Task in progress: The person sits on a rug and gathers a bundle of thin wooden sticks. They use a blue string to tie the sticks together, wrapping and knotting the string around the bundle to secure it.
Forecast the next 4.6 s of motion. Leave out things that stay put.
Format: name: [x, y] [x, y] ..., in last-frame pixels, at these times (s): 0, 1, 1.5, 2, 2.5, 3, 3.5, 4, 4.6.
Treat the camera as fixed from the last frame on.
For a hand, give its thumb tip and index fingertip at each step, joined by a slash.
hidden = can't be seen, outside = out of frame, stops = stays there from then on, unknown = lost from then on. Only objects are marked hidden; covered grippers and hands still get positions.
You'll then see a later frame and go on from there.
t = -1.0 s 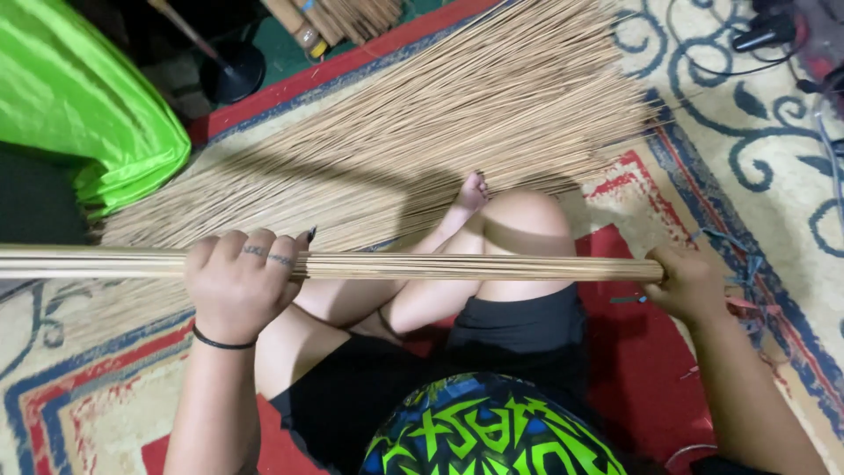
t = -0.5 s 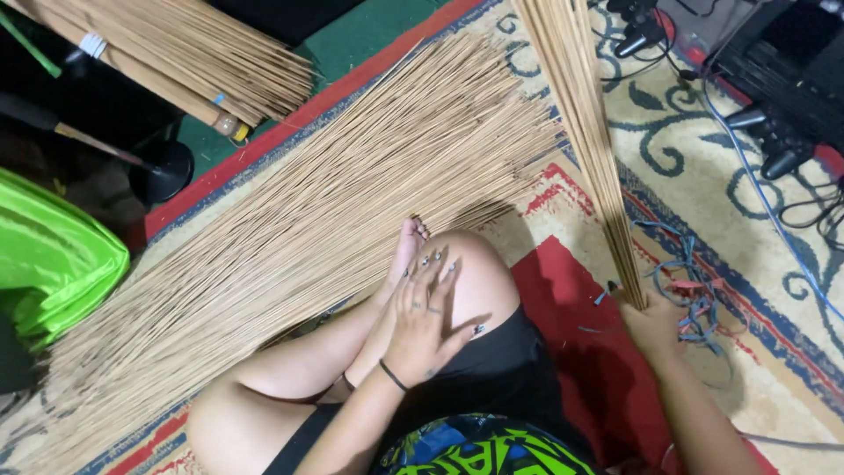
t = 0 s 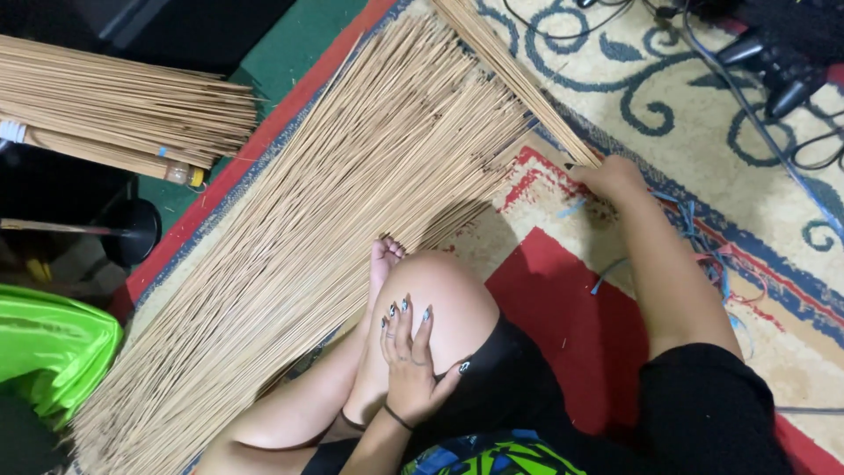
slim bundle of thin wooden sticks: [494, 55] [654, 92] [629, 57] [636, 78] [620, 90] [467, 119] stops
left hand: [463, 366]/[428, 314] [459, 370]/[427, 319] [454, 375]/[418, 321] [458, 370]/[425, 316] [463, 365]/[433, 313] [471, 372]/[443, 323] [371, 394]/[359, 383] outside/[312, 444] [329, 458]/[333, 443]
right hand: [571, 175]/[597, 182] [664, 126]/[682, 121] [655, 137]/[669, 122] [651, 146]/[661, 127] [640, 152]/[655, 135] [443, 212]/[437, 205] [472, 182]/[473, 179] [387, 414]/[367, 422] [367, 409]/[365, 401]

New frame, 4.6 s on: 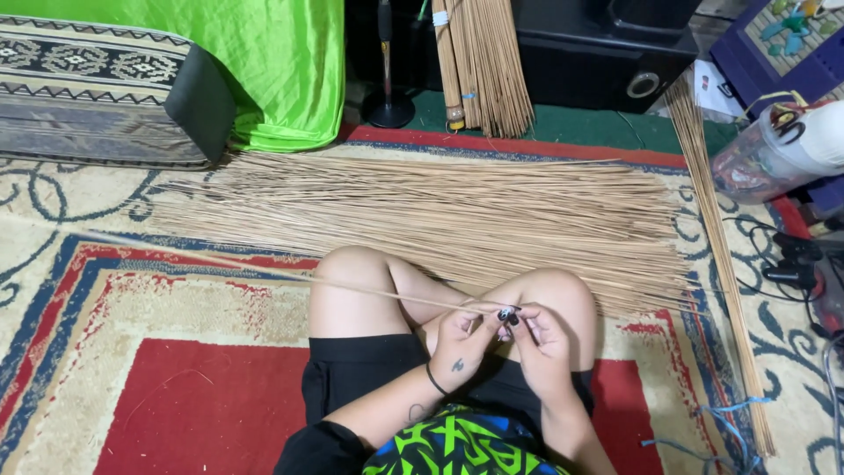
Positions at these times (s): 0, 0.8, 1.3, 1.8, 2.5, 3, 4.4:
single thin wooden stick: [290, 274] [281, 220] [346, 294] [385, 294] [407, 302] [460, 300] [505, 316]
left hand: [502, 313]/[511, 308] [482, 295]/[490, 281] [481, 307]/[484, 305] [473, 306]/[482, 300] [460, 301]/[468, 286] [447, 293]/[448, 301] [454, 305]/[466, 307]
right hand: [512, 321]/[513, 316] [504, 319]/[500, 310] [547, 317]/[535, 311] [574, 314]/[558, 314] [563, 312]/[549, 311] [530, 312]/[526, 306] [556, 317]/[548, 322]

